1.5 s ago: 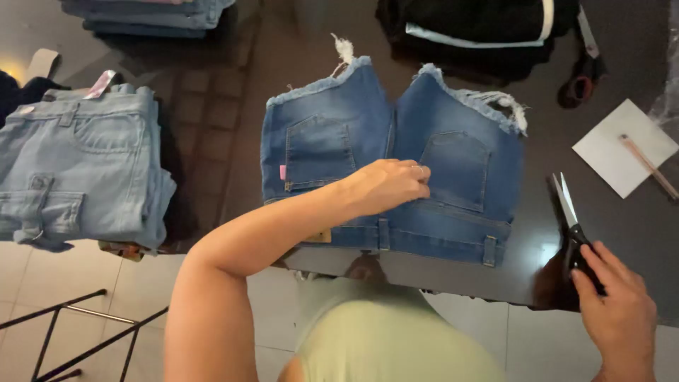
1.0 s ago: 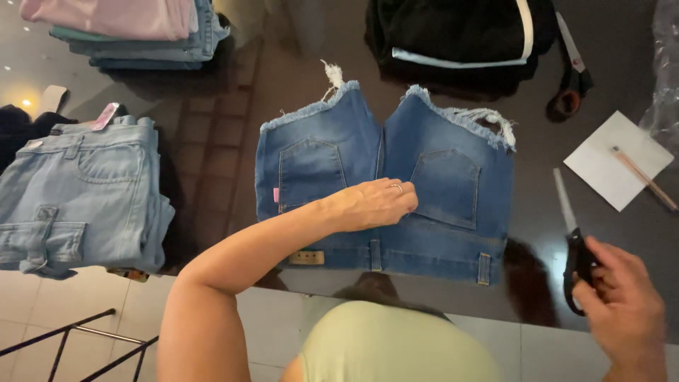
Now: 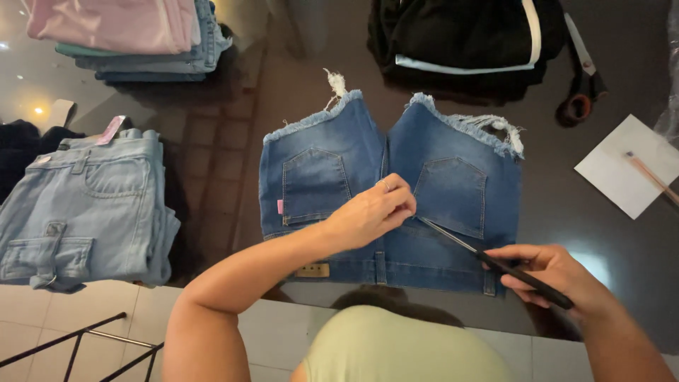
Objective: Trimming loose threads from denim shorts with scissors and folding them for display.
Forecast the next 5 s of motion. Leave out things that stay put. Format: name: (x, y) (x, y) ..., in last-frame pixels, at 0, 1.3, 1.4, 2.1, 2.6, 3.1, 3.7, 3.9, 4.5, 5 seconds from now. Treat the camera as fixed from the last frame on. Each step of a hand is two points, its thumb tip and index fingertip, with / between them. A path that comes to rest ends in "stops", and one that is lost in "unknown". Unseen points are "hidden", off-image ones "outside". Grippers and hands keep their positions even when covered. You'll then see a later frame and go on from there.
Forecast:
black-handled scissors: (484, 257) (480, 254) (480, 253) (469, 249) (473, 247) (453, 249) (431, 240) (432, 243) (421, 245) (402, 242)
left hand: (409, 211)/(409, 214) (412, 235)/(406, 238) (412, 237)/(409, 239) (409, 238)/(400, 255) (416, 249)/(405, 256) (347, 225)/(345, 225) (330, 218)/(330, 222) (343, 225)/(344, 219) (334, 226)/(332, 233) (334, 234)/(333, 242)
right hand: (503, 282)/(483, 259) (511, 276)/(487, 254) (509, 274)/(486, 252) (494, 266)/(470, 250) (494, 269)/(474, 257) (476, 267)/(456, 257) (448, 266)/(426, 235) (454, 264)/(431, 240) (444, 260)/(424, 257) (424, 253)/(406, 252)

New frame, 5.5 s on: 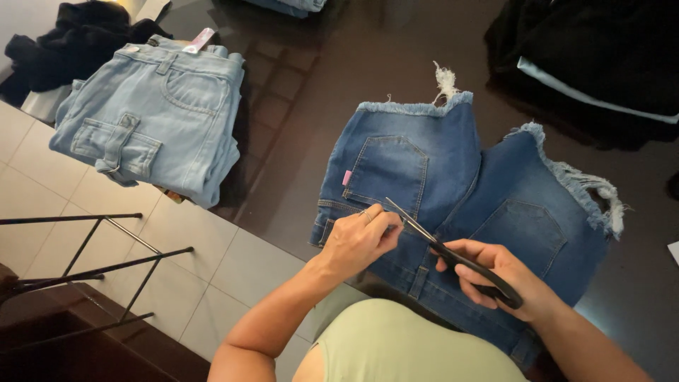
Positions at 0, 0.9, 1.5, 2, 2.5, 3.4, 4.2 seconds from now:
black-handled scissors: (443, 250) (436, 249) (460, 264) (515, 237) (636, 264) (638, 347) (638, 347)
left hand: (390, 218)/(392, 225) (386, 223)/(392, 230) (320, 195)/(320, 202) (398, 238)/(395, 240) (462, 268)/(458, 271) (506, 281)/(504, 285) (498, 292)/(504, 298)
right hand: (454, 270)/(431, 255) (450, 268)/(429, 251) (491, 280)/(464, 253) (512, 261)/(508, 234) (564, 300)/(566, 278) (514, 284)/(520, 275) outside

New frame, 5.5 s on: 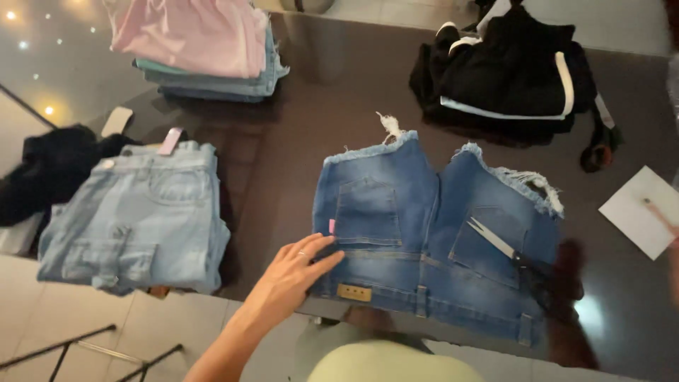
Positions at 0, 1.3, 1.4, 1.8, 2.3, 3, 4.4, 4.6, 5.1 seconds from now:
dark blue frayed denim shorts: (433, 236) (420, 240) (420, 245) (440, 248) (436, 244) (436, 244) (375, 329) (401, 273) (389, 235)
left hand: (290, 281)/(339, 255) (337, 284)/(364, 282) (342, 299)/(365, 306) (332, 252)/(374, 244) (353, 197)/(372, 201) (359, 193)/(376, 201) (450, 244)/(458, 245) (361, 202)/(372, 210) (318, 268)/(351, 249)
right hand: (640, 247)/(640, 235) (483, 349)/(481, 300) (504, 345)/(492, 312) (546, 307)/(552, 303) (575, 276)/(583, 267) (570, 272)/(579, 264) (472, 300)/(469, 257) (488, 249)/(485, 243) (507, 309)/(475, 292)

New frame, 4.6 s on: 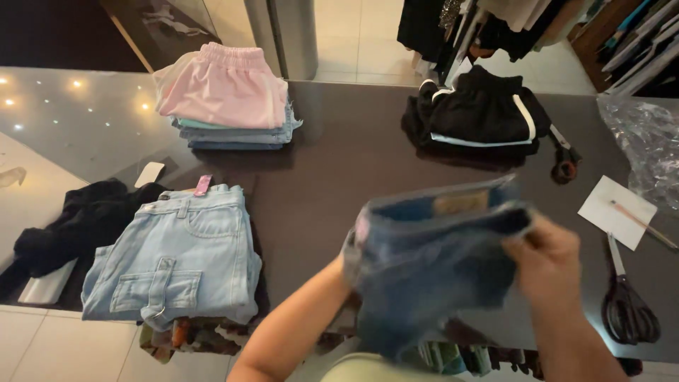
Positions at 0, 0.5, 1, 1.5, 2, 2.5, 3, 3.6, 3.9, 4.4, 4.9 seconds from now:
dark blue frayed denim shorts: (435, 260) (420, 230) (393, 231) (350, 238) (223, 55) (218, 90) (213, 86) (208, 67) (224, 83) (222, 71) (215, 78)
pink elastic-waist shorts: (223, 87) (223, 87) (223, 87) (223, 87) (223, 87) (223, 87) (238, 120) (227, 41) (226, 114) (249, 109) (249, 109)
left hand: (392, 206)/(402, 213) (358, 271)/(388, 246) (350, 253)/(331, 231) (298, 260)/(299, 208) (162, 70)/(144, 28) (212, 116)/(205, 75) (216, 119)/(212, 82) (208, 108)/(199, 70) (219, 113)/(212, 73) (228, 105)/(217, 65) (211, 126)/(202, 87)
right hand: (502, 230)/(498, 227) (528, 279)/(497, 273) (437, 234)/(439, 219) (376, 235)/(382, 208) (246, 45)/(266, 16) (277, 91)/(290, 99) (279, 103)/(280, 115) (237, 63)/(244, 29) (261, 79)/(265, 80) (255, 42)/(255, 28) (230, 108)/(226, 87)

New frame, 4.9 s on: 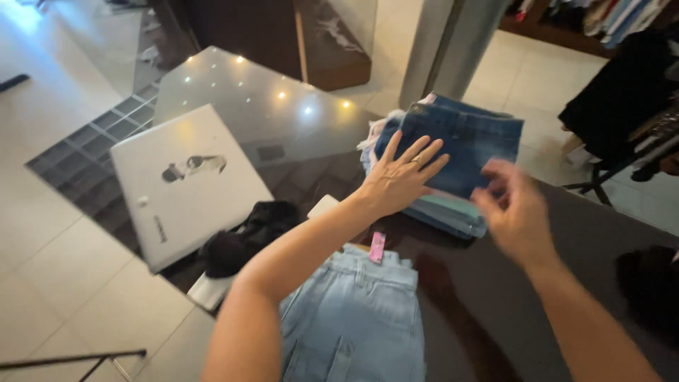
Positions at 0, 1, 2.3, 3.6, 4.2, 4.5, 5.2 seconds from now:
dark blue frayed denim shorts: (454, 149) (454, 148) (454, 148) (462, 152) stops
light blue cargo denim shorts: (355, 318) outside outside (534, 356) (538, 354) (536, 353) (550, 373)
left hand: (426, 194)/(445, 158) outside outside (429, 131)/(438, 113) (427, 136)/(435, 133) (450, 141)/(452, 151) (438, 140)/(475, 115)
right hand: (478, 197)/(484, 175) outside outside (597, 355)/(609, 337) (599, 356)/(609, 347) (598, 353)/(608, 345) (608, 357)/(617, 341)

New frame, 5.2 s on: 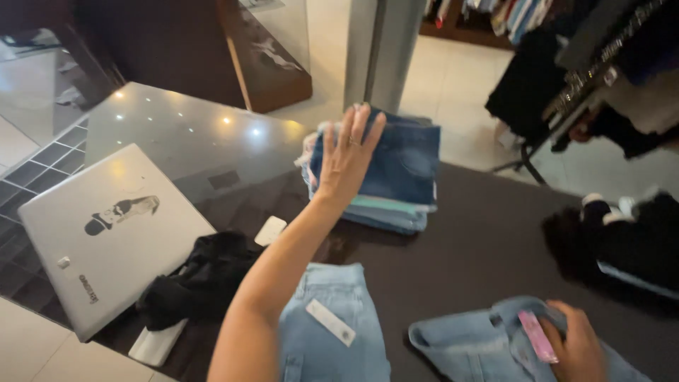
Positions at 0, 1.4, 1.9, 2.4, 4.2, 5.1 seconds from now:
dark blue frayed denim shorts: (382, 157) (445, 229) (445, 229) (445, 229) (445, 229) hidden
light blue cargo denim shorts: (504, 348) outside outside outside outside outside
left hand: (358, 149)/(384, 121) outside outside outside (660, 381)/(608, 359) outside/(450, 359)
right hand: (547, 322)/(552, 304) outside outside outside outside outside

